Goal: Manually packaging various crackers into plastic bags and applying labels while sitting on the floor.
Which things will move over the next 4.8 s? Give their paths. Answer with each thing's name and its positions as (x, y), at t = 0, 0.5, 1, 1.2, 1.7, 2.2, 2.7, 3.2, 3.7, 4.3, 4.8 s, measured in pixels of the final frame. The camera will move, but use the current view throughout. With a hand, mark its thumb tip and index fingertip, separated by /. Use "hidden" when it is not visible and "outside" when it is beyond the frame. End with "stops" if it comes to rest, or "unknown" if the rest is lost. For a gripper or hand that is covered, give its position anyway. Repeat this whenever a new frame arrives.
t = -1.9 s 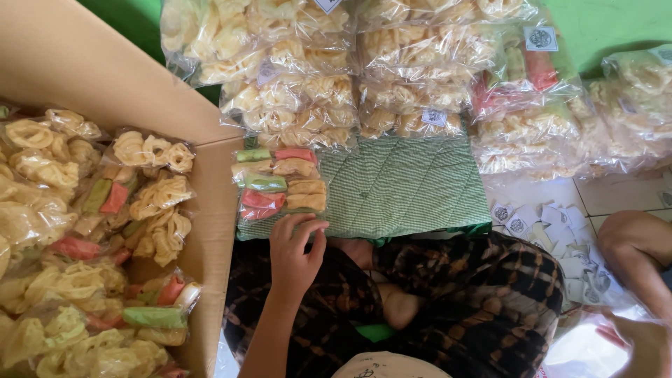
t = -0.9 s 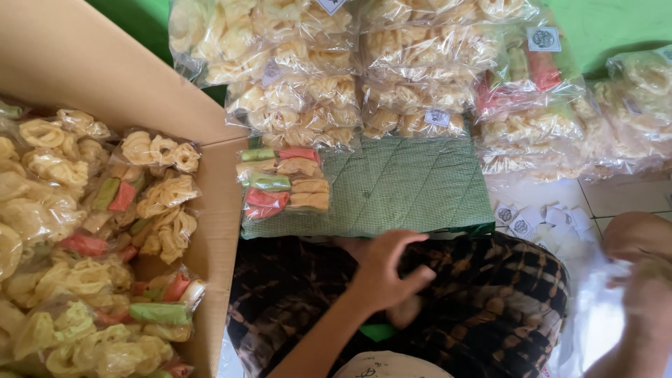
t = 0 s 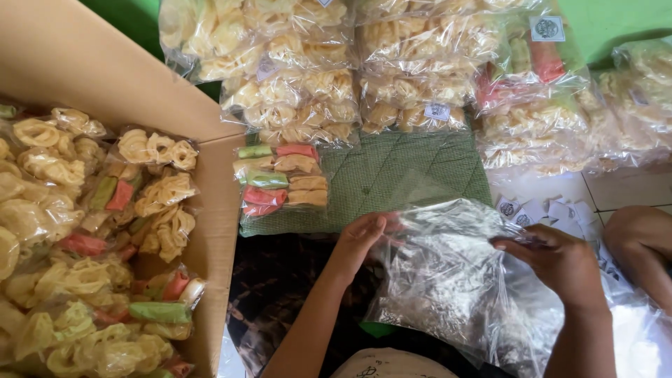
clear plastic bag: (439, 268) (421, 207) (433, 209) (446, 235) (491, 239) (425, 258) (414, 251) (449, 256) (487, 251) (419, 241) (429, 221)
spare clear plastic bags: (530, 305) (579, 325) (632, 347) stops
left hand: (383, 222)/(399, 218) (346, 193)/(360, 181) (364, 203)/(385, 193) (384, 223)/(387, 210) (341, 222)/(336, 196) (301, 213)/(336, 183) (369, 234)/(356, 184) (399, 306)/(458, 294) (398, 271)/(412, 267) (381, 250)/(391, 241) (383, 237)/(382, 232)

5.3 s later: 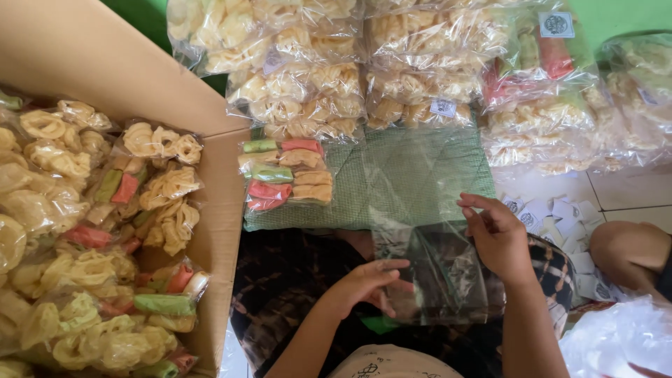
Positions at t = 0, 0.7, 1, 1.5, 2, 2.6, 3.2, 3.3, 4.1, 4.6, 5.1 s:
clear plastic bag: (430, 226) (410, 195) (402, 187) (411, 186) (396, 187) (403, 191) (394, 195) (394, 197) (396, 189) (404, 191) (402, 191)
small packet of rolled crackers, green beside red: (290, 187) (290, 187) (290, 187) (282, 195) (519, 228) (474, 254) (443, 227) (443, 225) (420, 207) (434, 195) (425, 194)
left hand: (396, 271)/(409, 264) (380, 220)/(383, 221) (386, 231)/(390, 226) (394, 247)/(393, 239) (394, 227)/(403, 229) (396, 228)/(404, 229) (410, 243)/(411, 237) (411, 243)/(412, 236) (411, 230)/(411, 231) (442, 274)/(449, 266) (299, 195)/(286, 185)
right hand: (470, 216)/(463, 199) (439, 159)/(445, 137) (407, 166)/(415, 141) (311, 205)/(303, 193) (534, 247)/(520, 233) (493, 258)/(483, 255) (449, 255)/(458, 234) (449, 251)/(459, 233) (429, 226)/(433, 220) (457, 212)/(455, 198) (489, 190)/(480, 187)

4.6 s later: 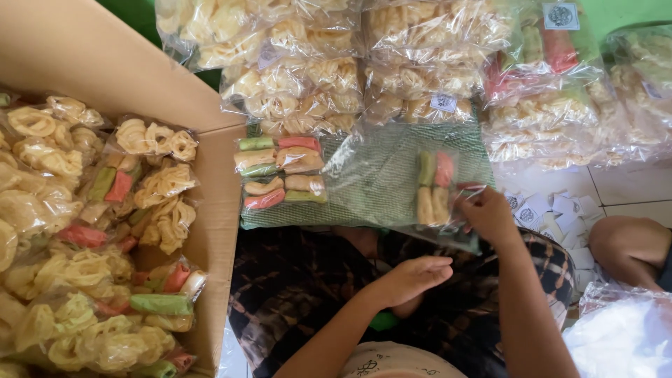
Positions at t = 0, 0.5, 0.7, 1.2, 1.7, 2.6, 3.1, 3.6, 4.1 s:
clear plastic bag: (404, 184) (403, 184) (403, 184) (403, 184) (403, 184) (375, 192) (374, 187) (373, 189) (370, 192)
small packet of rolled crackers, green beside red: (435, 188) (425, 187) (425, 187) (425, 187) (425, 187) (401, 178) (399, 172) (392, 177) (376, 186)
small packet of red, green and beige rolled crackers: (285, 191) (285, 191) (283, 188) (245, 190) (457, 214) (480, 211) (433, 186) (419, 180) (404, 182)
left hand: (442, 267)/(450, 260) (298, 188)/(284, 178) (261, 178)/(220, 176) (231, 200)/(209, 201) (386, 221)/(377, 181) (422, 211)/(400, 174) (430, 218)/(409, 179) (433, 236)/(450, 207) (429, 221)/(433, 188)
right hand: (457, 204)/(455, 191) (490, 183)/(481, 179) (503, 199)/(494, 193) (483, 219)/(480, 209) (458, 247)/(460, 221) (497, 213)/(492, 203) (460, 190)/(454, 178) (435, 206)/(424, 189) (430, 195)/(415, 191)

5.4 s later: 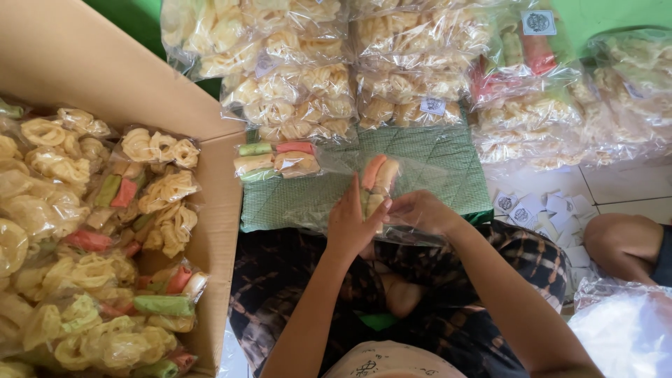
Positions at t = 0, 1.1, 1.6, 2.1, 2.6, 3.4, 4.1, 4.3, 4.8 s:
clear plastic bag: (368, 197) (368, 204) (359, 203) (370, 191) (371, 189) (384, 191) stops
small packet of red, green and beige rolled crackers: (378, 186) (383, 192) (365, 192) (373, 182) (376, 182) (387, 187) stops
stacked packets of coloured rolled crackers: (276, 161) (276, 161) (276, 161) (276, 161) (276, 161) (276, 161) (238, 168) (282, 184) (378, 220)
left hand: (394, 206)/(356, 173) (398, 195)/(378, 159) (382, 199)/(348, 173) (394, 194)/(370, 156) (388, 200)/(374, 156) (310, 161)/(268, 151) (223, 172)/(190, 173) (276, 196)/(242, 163) (393, 237)/(364, 181)
right hand: (386, 225)/(381, 213) (397, 197)/(400, 176) (379, 216)/(378, 192) (403, 186)/(395, 168) (384, 212)/(393, 200) (461, 172)/(456, 168) (496, 198)/(502, 184) (438, 224)/(440, 204) (396, 250)/(402, 201)

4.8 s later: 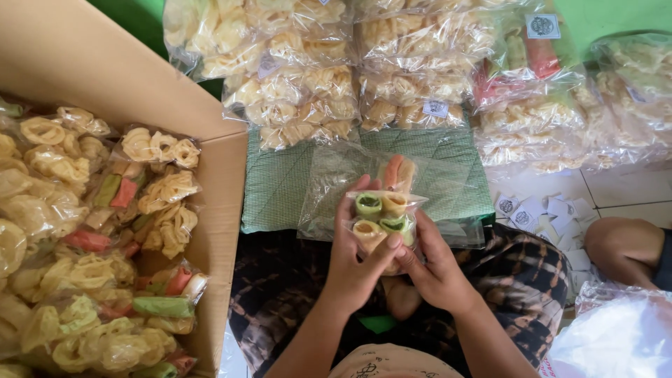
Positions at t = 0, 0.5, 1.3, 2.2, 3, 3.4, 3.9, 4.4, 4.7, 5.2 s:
clear plastic bag: (388, 191) (388, 191) (388, 191) (374, 192) (375, 192) (374, 189) (376, 187) (377, 186) (373, 187) (359, 192)
small packet of red, green and beige rolled crackers: (397, 178) (397, 178) (397, 178) (383, 189) (384, 187) (384, 185) (388, 180) (392, 181) (385, 182) (363, 187)
stacked packets of coloured rolled crackers: (382, 223) (487, 224) (457, 211) (451, 209) (435, 203) (431, 201) (428, 198) (426, 195) (423, 195) (409, 201)
left hand: (397, 241)/(368, 183) (412, 226)/(398, 181) (442, 259)/(431, 250) (423, 243)/(430, 237) (430, 253)/(405, 267) (413, 243)/(409, 236) (407, 237)/(410, 230) (414, 240)/(417, 235) (419, 241)/(423, 237) (395, 215)/(382, 218)
right hand: (399, 252)/(405, 204) (514, 217)/(502, 206) (454, 186)/(448, 207) (458, 212)/(448, 212) (442, 210)/(435, 208) (432, 220)/(435, 203) (426, 221)/(437, 199) (416, 228)/(437, 198) (417, 222)/(432, 198) (419, 222)/(420, 200)

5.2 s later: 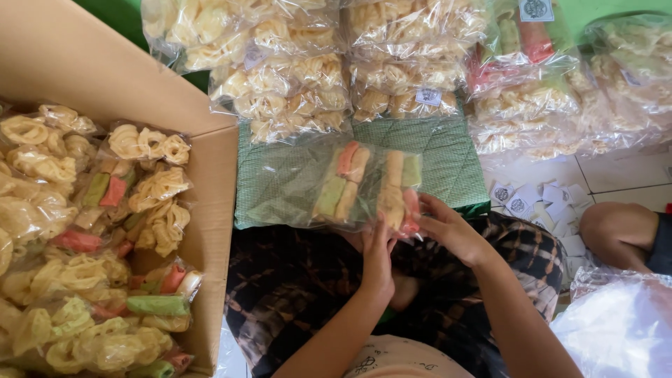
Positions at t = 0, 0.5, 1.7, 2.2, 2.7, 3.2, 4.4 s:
clear plastic bag: (341, 187) (335, 189) (358, 214) (363, 220) (366, 222) (368, 225) (376, 232)
small packet of red, green and beige rolled crackers: (341, 183) (337, 186) (360, 204) (361, 197) (358, 195) (358, 190) (360, 188)
stacked packets of coloured rolled crackers: (399, 193) (381, 192) (372, 236) (370, 229) (367, 226) (364, 219) (368, 218)
left hand: (385, 208)/(373, 211) (387, 207)/(384, 203) (363, 263)/(364, 252) (351, 260)/(341, 238) (355, 252)/(352, 246) (354, 255)/(350, 240) (346, 231)/(348, 230)
right hand: (410, 215)/(410, 192) (393, 221)/(398, 203) (408, 251)/(398, 227) (403, 248)/(402, 237) (396, 247)/(399, 250) (404, 229)/(403, 238) (398, 238)/(401, 212)

